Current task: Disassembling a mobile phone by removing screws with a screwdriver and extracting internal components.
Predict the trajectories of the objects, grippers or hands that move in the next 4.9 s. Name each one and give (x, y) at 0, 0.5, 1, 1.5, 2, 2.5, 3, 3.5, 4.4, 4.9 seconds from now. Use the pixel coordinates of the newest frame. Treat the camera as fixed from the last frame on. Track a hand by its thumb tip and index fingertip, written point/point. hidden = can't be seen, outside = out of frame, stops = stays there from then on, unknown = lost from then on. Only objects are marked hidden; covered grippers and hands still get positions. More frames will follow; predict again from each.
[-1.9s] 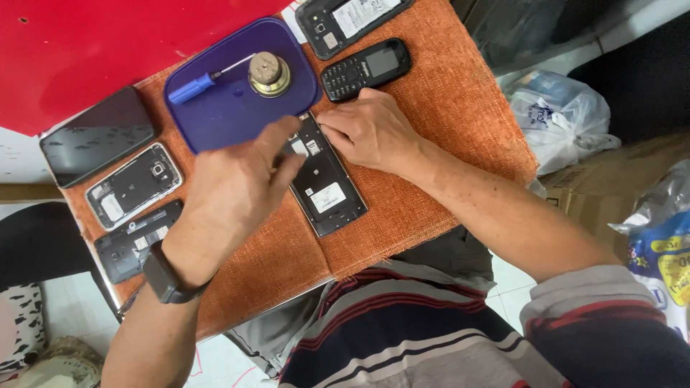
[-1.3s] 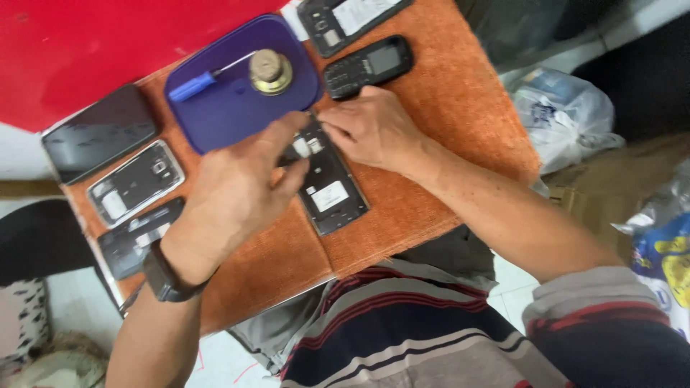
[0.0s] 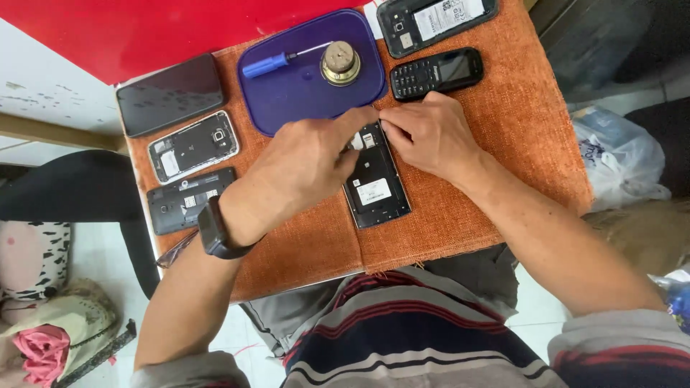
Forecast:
left hand: (351, 150)/(374, 111) (361, 147)/(370, 117) (355, 138)/(356, 113) (356, 142)/(360, 114) (349, 143)/(355, 125) (354, 148)/(365, 126) (351, 152)/(367, 129) (348, 150)/(360, 133) (350, 149)/(360, 130) (359, 132)/(351, 119)

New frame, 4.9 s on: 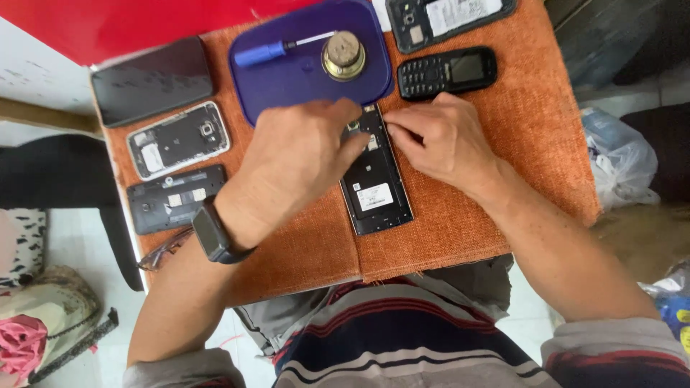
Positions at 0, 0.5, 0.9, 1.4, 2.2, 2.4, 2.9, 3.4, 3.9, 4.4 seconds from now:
small black screwdriver: hidden hidden hidden hidden (359, 141) (347, 148) (339, 143) (333, 154) (326, 145) (338, 148)
left hand: (364, 136)/(355, 121) (340, 113)/(326, 98) (339, 139)/(361, 146) (409, 140)/(391, 55) (361, 231)/(349, 199) (366, 241)/(355, 208) (366, 241)/(355, 209) (365, 241)/(354, 210) (364, 244)/(354, 210) (362, 249)/(354, 216)
right hand: (390, 123)/(381, 122) (389, 108)/(383, 109) (391, 109)/(384, 111) (363, 145)/(392, 150) (348, 140)/(347, 139) (343, 148)/(320, 138) (330, 148)/(322, 145) (327, 151)/(305, 150) (317, 150)/(306, 146) (335, 146)/(298, 131)

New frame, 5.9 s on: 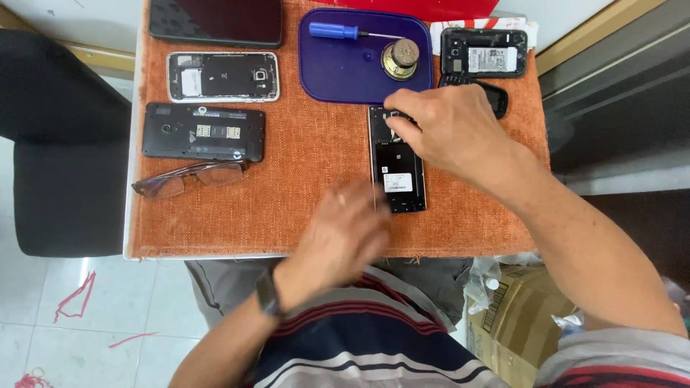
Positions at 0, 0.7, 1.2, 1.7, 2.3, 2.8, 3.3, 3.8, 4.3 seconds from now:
left hand: (390, 248)/(392, 231) outside (406, 271)/(406, 242) (392, 215)/(386, 188) stops
right hand: (395, 121)/(385, 112) (401, 128)/(383, 107) (397, 124)/(381, 115) (402, 122)/(374, 99) (405, 119)/(375, 97) (398, 120)/(375, 100) (401, 117)/(379, 97) (394, 121)/(374, 89) (401, 118)/(375, 94)

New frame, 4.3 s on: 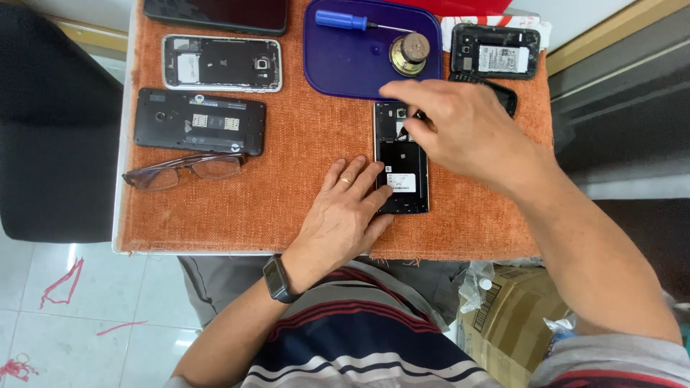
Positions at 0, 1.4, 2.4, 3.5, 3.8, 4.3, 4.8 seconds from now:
right hand: (410, 118)/(383, 91) (414, 125)/(384, 89) (414, 121)/(382, 92) (417, 120)/(400, 96) (415, 121)/(399, 98) (417, 128)/(400, 110) (410, 128)/(393, 101)

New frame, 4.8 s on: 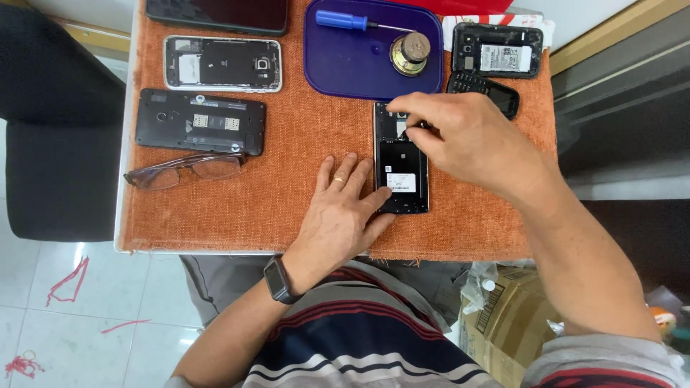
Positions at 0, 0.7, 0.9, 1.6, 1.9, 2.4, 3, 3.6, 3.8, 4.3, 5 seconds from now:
small black screwdriver: (417, 126) (420, 126) (423, 118) (416, 120) (417, 120) (419, 114) (416, 110) (419, 112) (413, 128) (406, 128) (415, 76)
right hand: (408, 127)/(392, 101) (417, 126)/(408, 126) (407, 123)/(402, 105) (410, 117)/(388, 98) (413, 123)/(389, 99) (405, 117)/(399, 96) (401, 113)/(392, 89) (401, 115)/(399, 88) (413, 128)/(383, 99) (420, 95)/(414, 104) (411, 88)/(389, 60)

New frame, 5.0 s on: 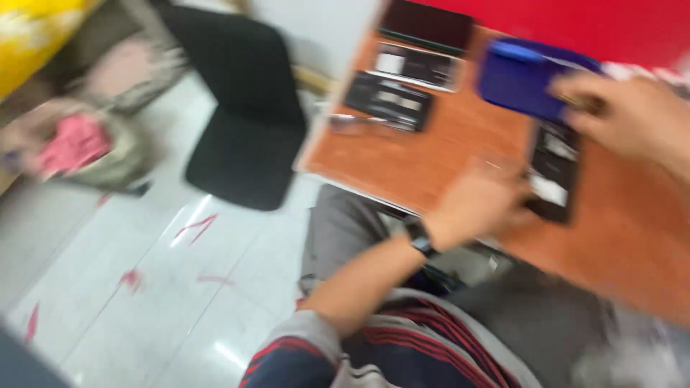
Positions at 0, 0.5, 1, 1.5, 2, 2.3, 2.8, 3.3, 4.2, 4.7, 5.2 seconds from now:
small black screwdriver: (583, 103) (590, 112) (598, 123) (596, 123) (595, 125) (600, 122) (608, 116) (601, 116) (608, 114) stops
right hand: (575, 114)/(559, 87) (593, 134)/(580, 113) (577, 125)/(572, 81) (590, 124)/(570, 81) (571, 123)/(578, 84) (564, 123)/(573, 74) (593, 115)/(588, 71) (581, 116)/(575, 78) (594, 114)/(595, 73) (602, 118)/(595, 75) (593, 116)/(594, 77)

